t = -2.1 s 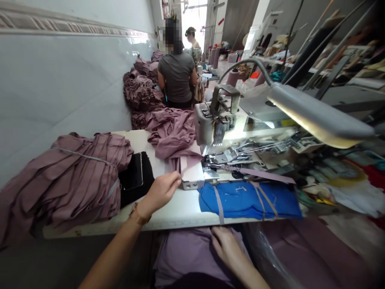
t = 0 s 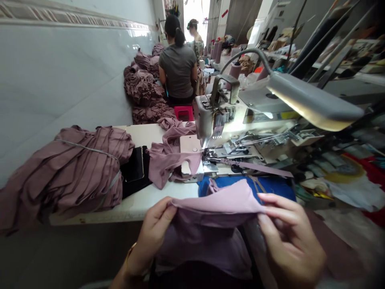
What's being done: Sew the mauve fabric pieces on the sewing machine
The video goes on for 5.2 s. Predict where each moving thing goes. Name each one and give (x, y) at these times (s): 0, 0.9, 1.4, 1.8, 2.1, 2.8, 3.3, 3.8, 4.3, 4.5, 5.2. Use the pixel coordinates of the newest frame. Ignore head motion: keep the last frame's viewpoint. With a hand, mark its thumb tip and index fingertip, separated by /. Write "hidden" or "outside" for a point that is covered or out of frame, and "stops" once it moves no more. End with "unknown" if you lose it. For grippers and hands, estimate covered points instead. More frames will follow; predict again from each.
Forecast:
mauve fabric piece: (214, 210) (194, 228) (200, 241) (200, 228) (201, 209) (201, 201) (202, 201) (208, 216) (213, 212) (212, 210) (208, 202)
left hand: (174, 204)/(182, 201) (190, 190)/(195, 191) (188, 233)/(191, 234) (202, 198)/(208, 201) (202, 161)/(205, 161) (202, 175)/(206, 173) (207, 178)/(212, 171) (199, 174)/(214, 169) (199, 172)/(210, 166) (200, 170)/(210, 165) (203, 214)/(209, 247)
right hand: (253, 211)/(251, 208) (207, 191)/(205, 190) (216, 223)/(213, 224) (213, 228)/(208, 210) (209, 188)/(214, 191) (209, 182)/(208, 176) (209, 186)/(210, 170) (223, 229)/(210, 221) (229, 220)/(218, 210) (228, 218)/(218, 207) (222, 207)/(212, 201)

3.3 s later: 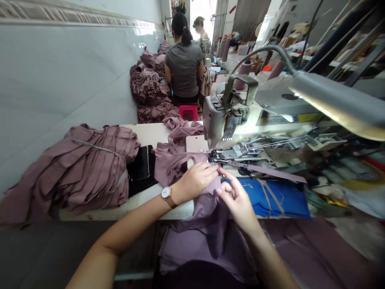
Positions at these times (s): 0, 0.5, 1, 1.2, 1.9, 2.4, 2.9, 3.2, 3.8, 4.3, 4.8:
mauve fabric piece: (211, 205) (216, 220) (221, 217) (220, 215) (215, 206) (211, 215) (206, 198) (206, 192) (202, 175) (197, 174) (206, 188)
left hand: (215, 180)/(220, 173) (206, 176)/(222, 171) (207, 174)/(218, 168) (208, 172)/(218, 167) (209, 217)/(216, 251) (201, 231)/(203, 219) (199, 171)/(200, 168) (207, 168)/(204, 158) (193, 130)/(193, 133) (193, 193)/(192, 196) (195, 180)/(193, 185)
right hand: (217, 189)/(218, 172) (232, 235)/(218, 224) (239, 225)/(226, 214) (237, 222)/(226, 211) (231, 212)/(220, 204) (248, 264)/(234, 255) (231, 242)/(235, 249) (230, 229)/(230, 232) (221, 186)/(221, 182) (212, 205)/(205, 207) (237, 227)/(231, 226)

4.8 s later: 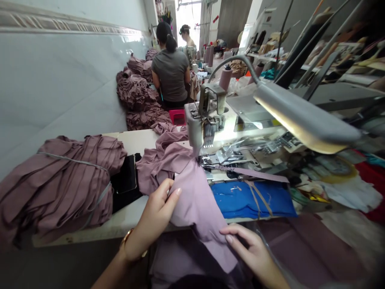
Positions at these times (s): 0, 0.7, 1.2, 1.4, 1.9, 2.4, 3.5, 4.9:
mauve fabric piece: (194, 197) (185, 175) (177, 151) (175, 144) (151, 191) (173, 196) (181, 208) (191, 207)
left hand: (180, 190)/(179, 195) (176, 139)/(176, 141) (177, 112)/(175, 114) (170, 105)/(167, 107) (128, 179)/(131, 168) (147, 181)/(148, 186) (193, 183)/(206, 179) (198, 185)/(191, 186)
right hand: (227, 235)/(221, 234) (216, 201)/(210, 197) (209, 185)/(202, 177) (205, 181)/(200, 171) (179, 201)/(174, 189) (193, 203)/(201, 181) (186, 214)/(188, 205) (209, 205)/(204, 200)

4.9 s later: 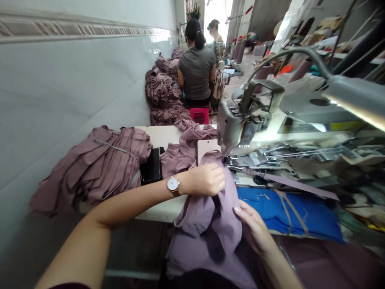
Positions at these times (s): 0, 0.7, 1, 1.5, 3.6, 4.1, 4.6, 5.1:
mauve fabric piece: (214, 205) (214, 210) (220, 203) (212, 197) (211, 169) (208, 155) (203, 145) (199, 147)
mauve fabric piece: (202, 261) (202, 261) (202, 261) (202, 261) (202, 261) (202, 261) (202, 261) (217, 248)
left hand: (224, 184)/(215, 185) (225, 198)/(214, 197) (218, 212)/(230, 259) (203, 206)/(209, 198) unknown
right hand: (234, 207)/(227, 201) (241, 211)/(232, 201) (248, 223)/(235, 215) (226, 262)/(222, 263) (234, 191)/(234, 185) (231, 195)/(228, 194) (230, 184)/(224, 177) (226, 237)/(219, 238)

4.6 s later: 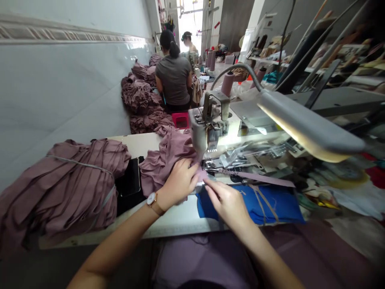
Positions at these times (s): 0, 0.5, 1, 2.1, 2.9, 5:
mauve fabric piece: (202, 258) (203, 255) (206, 261) (198, 219) (193, 217) (199, 218)
left hand: (199, 177)/(203, 167) (197, 222)/(201, 218) (204, 261)/(208, 232) (198, 192)/(210, 182) (194, 186)/(208, 181) (193, 230)/(194, 215)
right hand: (209, 187)/(203, 180) (211, 241)/(205, 243) (215, 243)/(207, 236) (208, 203)/(210, 212) (200, 222)/(201, 221) unknown

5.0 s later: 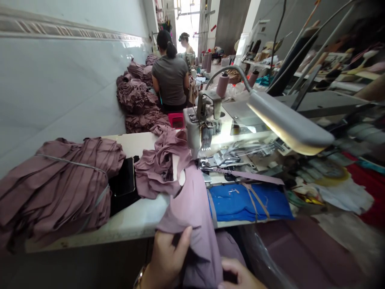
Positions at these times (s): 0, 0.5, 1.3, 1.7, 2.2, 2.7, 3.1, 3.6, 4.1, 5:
mauve fabric piece: (194, 217) (191, 210) (186, 191) (186, 183) (189, 204) (189, 193) (180, 178) (173, 154) (159, 202) (189, 206)
left hand: (187, 227)/(189, 213) (186, 192)/(183, 186) (180, 141)/(182, 146) (178, 162)/(175, 163) (174, 194)/(170, 204) (174, 169)/(173, 177) (171, 141)/(173, 146) (168, 115)/(169, 119) (126, 203)/(131, 190) (188, 175)/(200, 172)

